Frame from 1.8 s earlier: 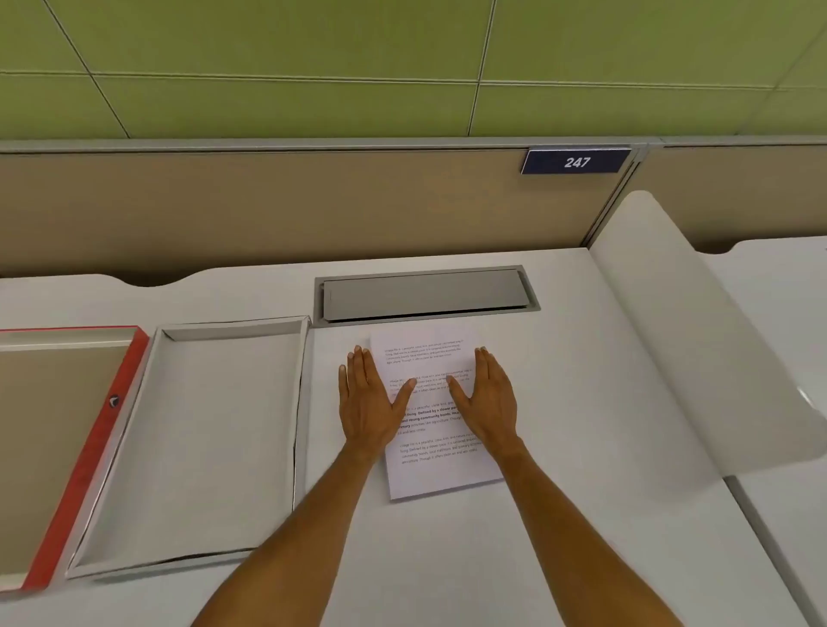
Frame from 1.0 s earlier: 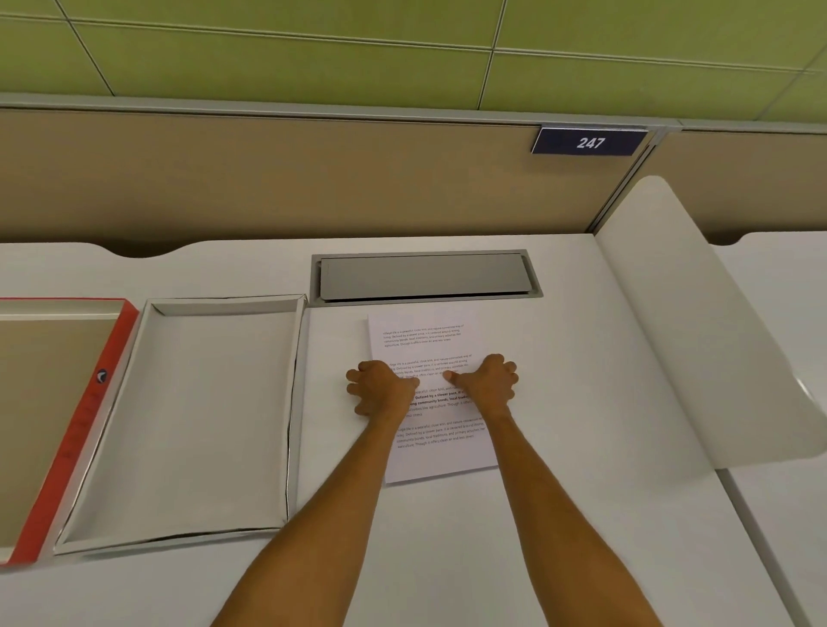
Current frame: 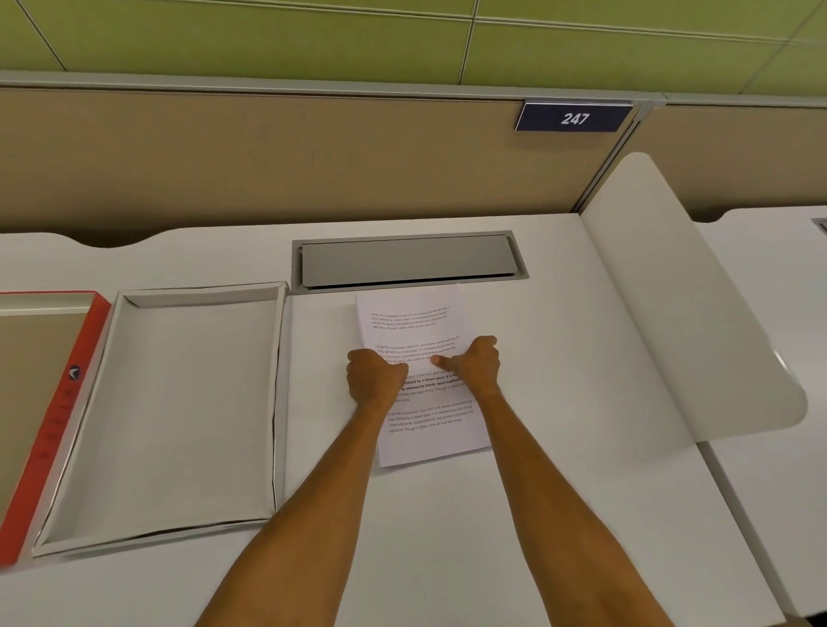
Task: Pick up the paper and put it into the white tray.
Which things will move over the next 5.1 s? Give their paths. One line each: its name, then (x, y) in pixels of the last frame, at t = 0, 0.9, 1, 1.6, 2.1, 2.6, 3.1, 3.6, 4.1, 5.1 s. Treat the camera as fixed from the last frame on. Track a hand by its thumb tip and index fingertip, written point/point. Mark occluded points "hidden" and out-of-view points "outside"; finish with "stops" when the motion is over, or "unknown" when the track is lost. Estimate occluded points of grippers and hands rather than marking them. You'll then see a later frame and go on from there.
stack of printed paper: (423, 372) (448, 329) (444, 335) (442, 351) (439, 343) (426, 337) (350, 358) (273, 370) (181, 377) (171, 395)
left hand: (409, 367)/(376, 364) (418, 332)/(387, 309) (416, 337)/(385, 312) (412, 354)/(375, 309) (416, 348)/(389, 323) (409, 325)/(371, 308) (335, 340)/(302, 325) (260, 353)/(229, 340) (173, 366)/(144, 353) (152, 382)/(142, 369)
right hand: (431, 356)/(471, 349) (469, 332)/(511, 308) (467, 340)/(510, 311) (467, 358)/(501, 319) (453, 347)/(497, 321) (445, 326)/(491, 317) (372, 340)/(422, 322) (292, 351)/(346, 331) (202, 361)/(261, 337) (214, 383)/(220, 369)

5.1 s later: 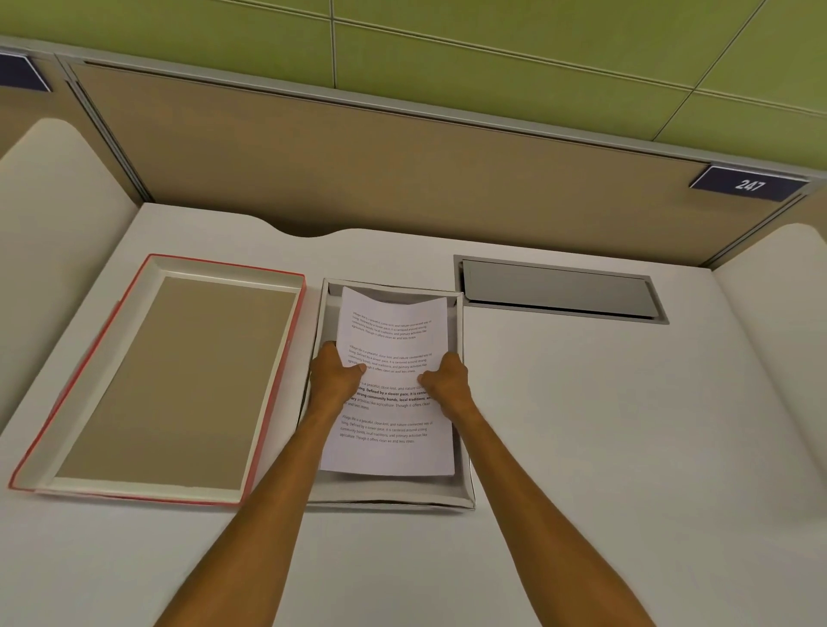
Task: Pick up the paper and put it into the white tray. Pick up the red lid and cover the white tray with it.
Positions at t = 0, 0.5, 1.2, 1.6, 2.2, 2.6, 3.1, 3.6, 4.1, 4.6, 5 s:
left hand: (366, 365)/(351, 352) (362, 365)/(349, 355) (365, 378)/(339, 365) (365, 375)/(331, 359) (390, 407)/(383, 418) (395, 444)/(387, 450) (386, 439)/(378, 445) (388, 444)/(383, 454) (345, 409)/(362, 426) (190, 350)/(167, 332) (122, 377)/(82, 352)
right hand: (422, 376)/(430, 364) (421, 376)/(431, 363) (425, 391)/(441, 376) (414, 387)/(439, 374) (397, 322)/(416, 307) (381, 320)/(392, 301) (379, 322)/(388, 304) (374, 318)/(387, 304) (357, 299)/(368, 289) (266, 361)/(293, 346) (254, 405)/(274, 401)

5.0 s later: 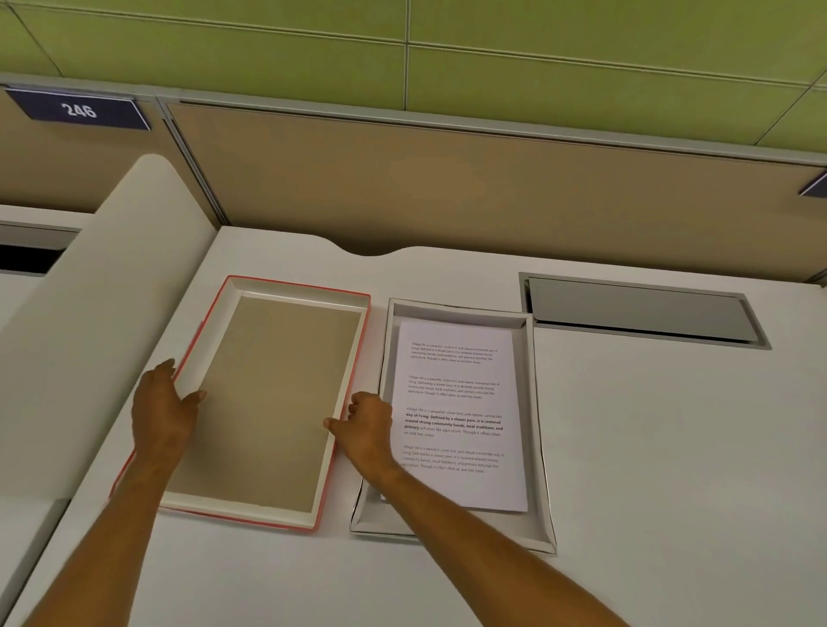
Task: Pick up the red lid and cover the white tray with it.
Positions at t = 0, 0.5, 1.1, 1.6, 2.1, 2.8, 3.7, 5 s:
red box lid: (261, 397) (257, 393) (247, 391) (297, 390) (343, 372) (447, 402) (457, 420) (456, 421)
left hand: (205, 395)/(172, 371) (161, 400)/(154, 392) (196, 365)/(157, 335) (292, 348)/(232, 302) (272, 325)/(287, 333) (370, 363)/(358, 336) (397, 376)/(372, 348) (437, 401)/(410, 361)
right hand: (325, 428)/(345, 426) (332, 433)/(341, 433) (221, 305)/(256, 307) (279, 309)/(285, 306) (360, 304)/(355, 297) (570, 342)/(546, 339) (544, 382)/(540, 385) (486, 408)/(511, 374)

